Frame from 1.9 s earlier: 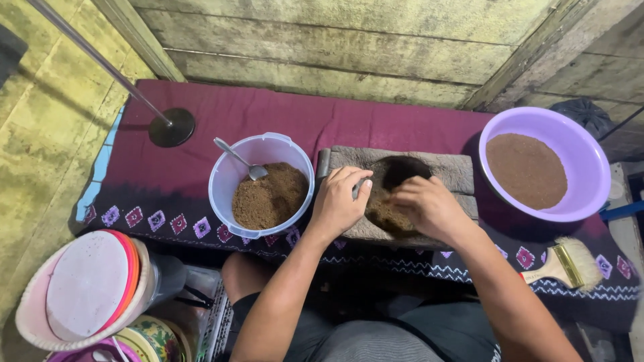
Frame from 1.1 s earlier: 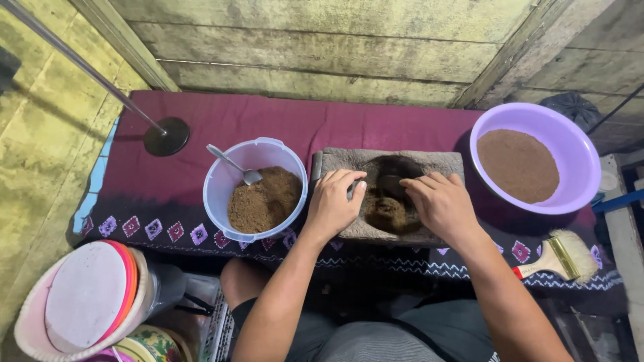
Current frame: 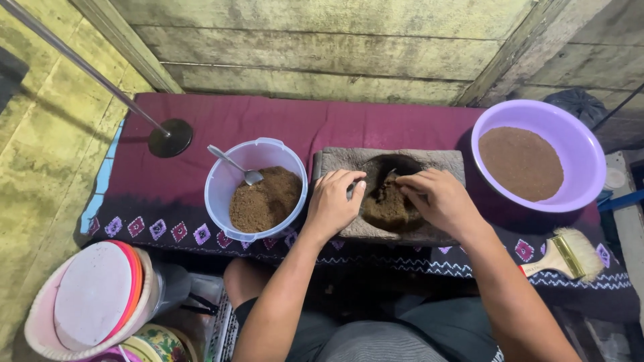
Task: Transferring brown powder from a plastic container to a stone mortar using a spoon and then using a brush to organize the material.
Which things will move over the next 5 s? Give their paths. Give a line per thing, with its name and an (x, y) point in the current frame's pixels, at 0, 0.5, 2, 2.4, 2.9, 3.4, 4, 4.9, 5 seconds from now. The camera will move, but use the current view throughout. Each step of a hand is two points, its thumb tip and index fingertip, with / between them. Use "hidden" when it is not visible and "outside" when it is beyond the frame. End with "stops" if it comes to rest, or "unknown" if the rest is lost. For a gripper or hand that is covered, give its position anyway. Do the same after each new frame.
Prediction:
large metal spoon: (396, 180) (398, 203) (404, 183) (400, 182) (276, 189) (260, 199) (267, 186) (269, 175) (267, 172)
left hand: (363, 184)/(366, 178) (364, 184)/(366, 179) (360, 183)/(366, 178) (339, 183)/(354, 180) (217, 187)/(228, 178) (208, 192)/(222, 181) (207, 192)/(223, 183) (204, 191)/(220, 182) (198, 189)/(212, 175)
right hand: (404, 190)/(399, 187) (406, 205)/(403, 207) (415, 188)/(407, 185) (438, 181)/(418, 181) (286, 179)/(285, 179) (260, 197)/(273, 200) (260, 174)/(264, 188) (274, 141)/(269, 163) (274, 136)/(269, 160)

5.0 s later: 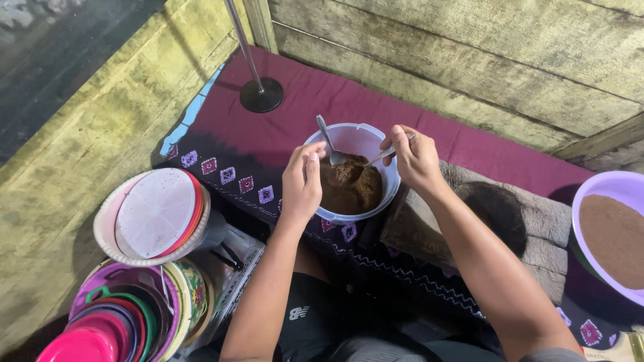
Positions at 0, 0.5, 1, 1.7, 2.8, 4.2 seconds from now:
large metal spoon: (374, 159) (374, 149) (400, 153) (530, 221) (527, 237) (504, 214)
left hand: (312, 153)/(324, 144) (312, 156)/(346, 143) (330, 154)/(375, 145) (447, 170)/(479, 176) (457, 232)/(458, 211) (454, 230)/(456, 216)
right hand: (397, 126)/(380, 148) (403, 108)/(384, 133) (430, 112)/(408, 138) (594, 199)/(554, 213) (565, 228)/(544, 237) (514, 225)/(508, 220)

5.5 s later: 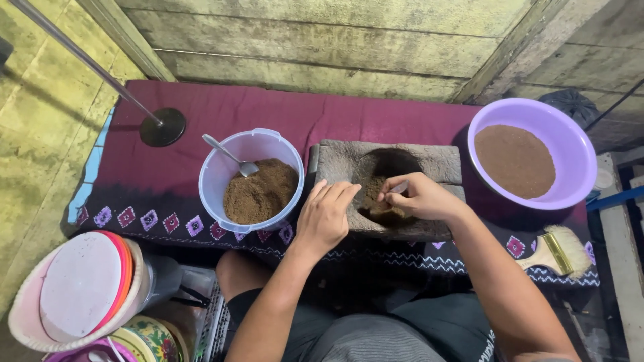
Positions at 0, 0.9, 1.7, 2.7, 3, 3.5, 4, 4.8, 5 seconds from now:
large metal spoon: (388, 195) (402, 202) (317, 172) (255, 199) (243, 198) (229, 181) (235, 189) (246, 205) (252, 186)
small metal spoon: (230, 156) (230, 156) (230, 156) (220, 152) (204, 157) (207, 152) (209, 154) stops
left hand: (339, 204)/(360, 186) (341, 204)/(357, 190) (222, 214)/(237, 224) (210, 140)/(211, 140) (195, 163)/(200, 152) (191, 171)/(194, 157) (205, 171)/(207, 157) (213, 170)/(214, 157) (214, 170)/(215, 156)
right hand: (390, 199)/(383, 206) (414, 206)/(408, 203) (351, 169)/(342, 167) (275, 190)/(276, 190) (266, 188)/(264, 184) (248, 169)/(248, 168) (278, 181)/(280, 175) (267, 195)/(269, 193) (270, 174)/(271, 169)

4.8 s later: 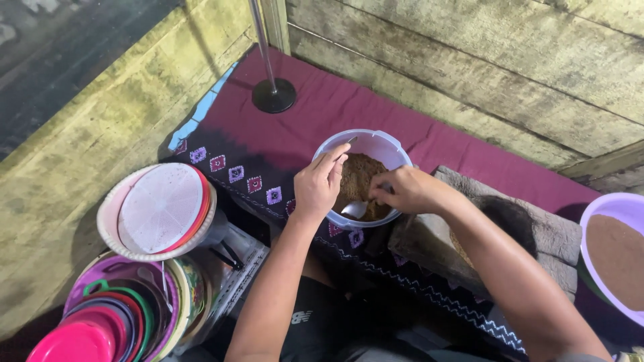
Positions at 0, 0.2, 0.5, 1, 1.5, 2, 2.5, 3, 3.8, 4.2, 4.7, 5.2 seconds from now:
large metal spoon: (366, 202) (381, 187) (384, 193) (380, 158) (366, 175) (352, 194) (385, 173) (363, 173) stops
small metal spoon: (349, 142) (350, 141) (351, 142) (352, 143) (353, 143) (353, 145) (354, 146) (354, 145) (346, 159) (432, 195) (458, 224) (460, 224)
left hand: (344, 158)/(352, 146) (345, 158)/(352, 146) (344, 157)/(352, 146) (344, 157)/(352, 146) (345, 157)/(353, 146) (344, 157)/(353, 146) (344, 157)/(353, 146) (345, 158)/(352, 146) (341, 163)/(351, 152) (431, 195)/(440, 189) (445, 203)/(442, 205) (324, 186)/(309, 177)
right hand: (373, 198)/(372, 196) (385, 180)/(384, 174) (386, 192)/(387, 190) (385, 165)/(381, 158) (389, 184)/(393, 184) (357, 188)/(359, 196) (384, 164)/(383, 160) (373, 165)/(368, 163) (494, 211)/(491, 204) (547, 284)/(542, 263) (540, 281)/(537, 263) (541, 281)/(539, 266)

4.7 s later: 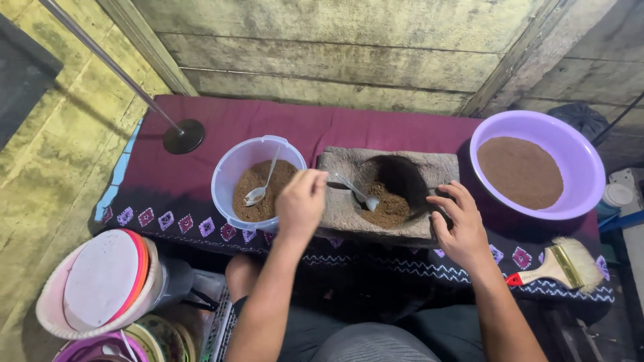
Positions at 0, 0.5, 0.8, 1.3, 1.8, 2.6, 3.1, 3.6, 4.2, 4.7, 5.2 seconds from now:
small metal spoon: (354, 190) (356, 190) (356, 190) (356, 190) (356, 190) (356, 190) (361, 190) (396, 188) (354, 171) (357, 164) (354, 157)
translucent plastic container: (260, 184) (264, 184) (266, 182) (265, 181) (213, 170) (209, 175) stops
paintbrush with red-tipped handle: (557, 266) (557, 266) (557, 266) (557, 266) (557, 266) (557, 266) (566, 268) (586, 262) (512, 186) (429, 187) (404, 189)
left hand: (327, 176)/(328, 179) (229, 201)/(219, 197) (225, 207)/(224, 186) (227, 202)/(218, 185) (163, 184)/(158, 174) (286, 219)/(297, 216) (349, 180)/(344, 179) (399, 191)/(405, 186) (340, 171)/(350, 169) (345, 156)/(353, 158) (351, 153)/(358, 158)
right hand: (435, 214)/(428, 199) (435, 213)/(429, 200) (381, 206)/(370, 197) (303, 167)/(294, 138) (247, 161)/(240, 134) (466, 259)/(448, 251) (539, 283)/(527, 257) (565, 280)/(570, 268) (512, 211)/(502, 187) (430, 192)/(425, 189) (405, 203)/(402, 197)

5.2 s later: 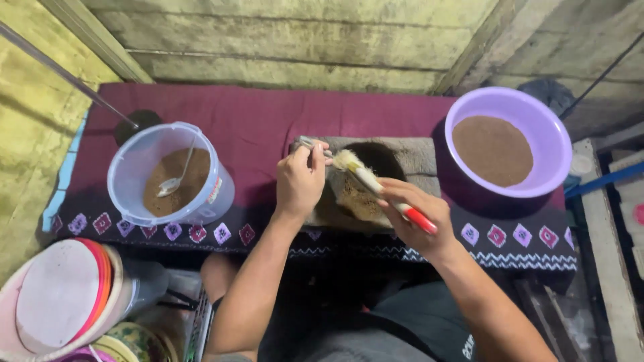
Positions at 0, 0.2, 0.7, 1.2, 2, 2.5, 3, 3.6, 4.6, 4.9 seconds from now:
small metal spoon: (324, 152) (324, 150) (331, 162) (322, 167) (234, 155) (229, 164) (226, 165) (223, 161) (265, 153) (264, 161)
paintbrush with red-tipped handle: (377, 187) (389, 183) (403, 176) (396, 178) (347, 162) (347, 169) (341, 174) (339, 166) (419, 138) (411, 152)
left hand: (320, 148)/(328, 152) (316, 143)/(324, 152) (318, 147)/(329, 158) (306, 152)/(319, 160) (214, 153)/(232, 152) (213, 162)/(231, 162) (212, 162)/(231, 161) (211, 159)/(230, 156) (256, 151)/(270, 151) (265, 157)/(272, 156)
right hand: (379, 200)/(376, 194) (390, 198)/(387, 192) (402, 190)/(401, 184) (401, 174)/(401, 175) (349, 149)/(357, 153) (354, 158)/(360, 163) (340, 169)/(348, 160) (343, 162)/(352, 162) (423, 146)/(427, 132) (409, 162)/(415, 148)

